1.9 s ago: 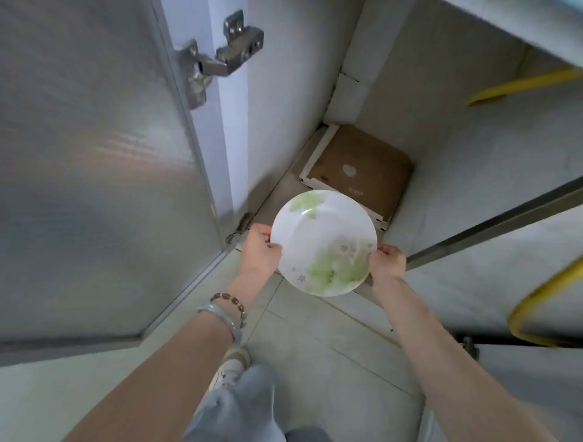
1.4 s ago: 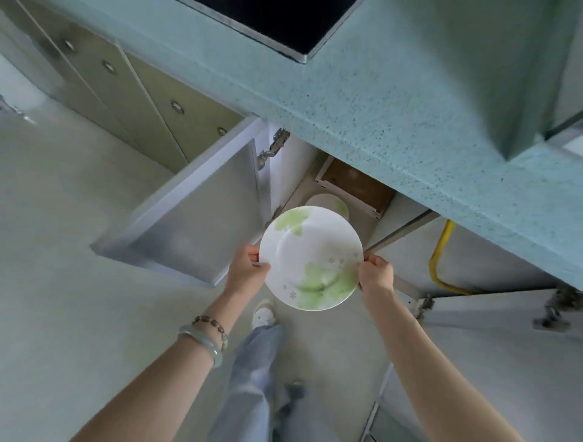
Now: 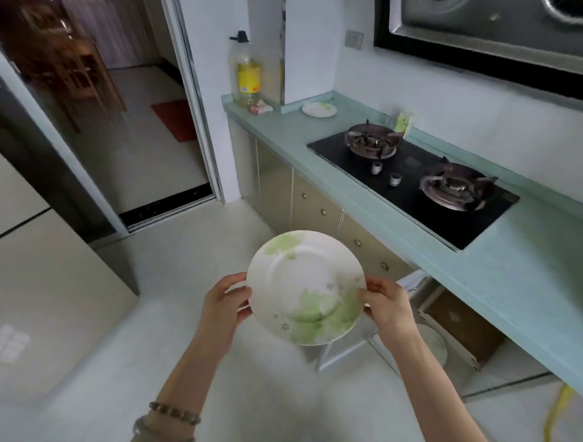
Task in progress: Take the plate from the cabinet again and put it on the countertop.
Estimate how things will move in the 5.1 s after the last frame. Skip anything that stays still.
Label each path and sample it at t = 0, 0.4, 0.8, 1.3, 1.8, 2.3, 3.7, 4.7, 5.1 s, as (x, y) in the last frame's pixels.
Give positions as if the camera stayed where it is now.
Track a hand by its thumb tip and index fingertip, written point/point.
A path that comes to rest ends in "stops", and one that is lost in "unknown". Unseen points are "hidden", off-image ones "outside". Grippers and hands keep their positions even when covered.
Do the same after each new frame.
white plate with green leaf pattern: (306, 287) (266, 230) (251, 164) (249, 130) (261, 111) (294, 106) (315, 127) (317, 127) (314, 118)
left hand: (249, 294)/(257, 279) (221, 238)/(227, 225) (215, 168)/(220, 156) (220, 131)/(225, 124) (240, 109)/(245, 103) (276, 103)/(280, 99) (302, 125)/(308, 122) (303, 123)/(306, 125) (305, 80)/(313, 76)
right hand: (359, 296)/(356, 282) (309, 235)/(308, 225) (286, 172)/(286, 165) (276, 140)/(277, 135) (282, 124)/(284, 120) (310, 117)/(312, 116) (323, 133)/(323, 135) (324, 132)/(330, 134) (317, 89)/(334, 90)

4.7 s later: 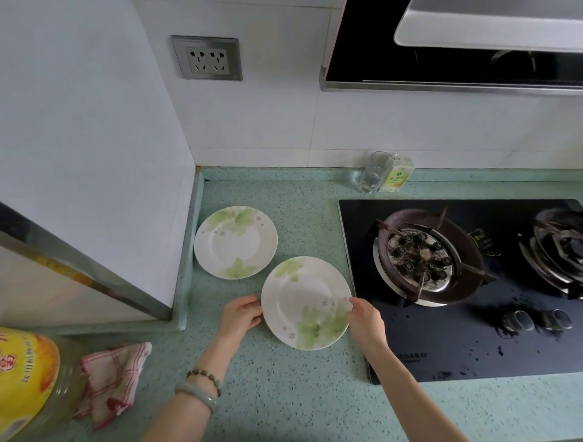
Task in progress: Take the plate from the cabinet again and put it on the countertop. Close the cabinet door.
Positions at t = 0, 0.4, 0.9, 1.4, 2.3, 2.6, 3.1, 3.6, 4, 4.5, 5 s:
left hand: (261, 311)/(258, 300) (261, 290)/(239, 241) (282, 339)/(247, 227) outside unknown
right hand: (351, 315)/(348, 298) (317, 288)/(341, 246) (351, 328)/(407, 250) outside unknown

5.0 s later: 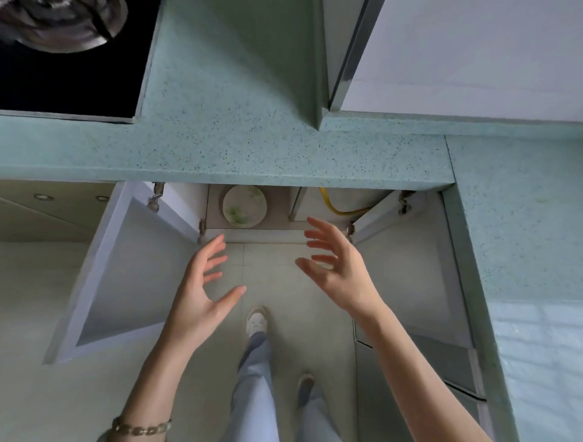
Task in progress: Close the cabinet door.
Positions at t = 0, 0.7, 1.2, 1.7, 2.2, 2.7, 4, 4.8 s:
olive cabinet door with silver frame: (130, 273) (130, 273) (130, 273) (130, 273) (130, 273) (161, 297) (238, 256) (237, 247)
left hand: (242, 290)/(225, 239) (273, 269)/(263, 243) (260, 273)/(250, 251) (194, 300)/(172, 289) (131, 348)/(79, 372) (133, 330)/(97, 340) (286, 237)/(271, 222) (289, 212)/(276, 191)
right hand: (296, 260)/(306, 219) (297, 261)/(304, 238) (286, 263)/(292, 241) (216, 274)/(204, 253) (124, 332)/(85, 343) (85, 346)/(42, 367) (285, 217)/(274, 206) (288, 200)/(284, 177)

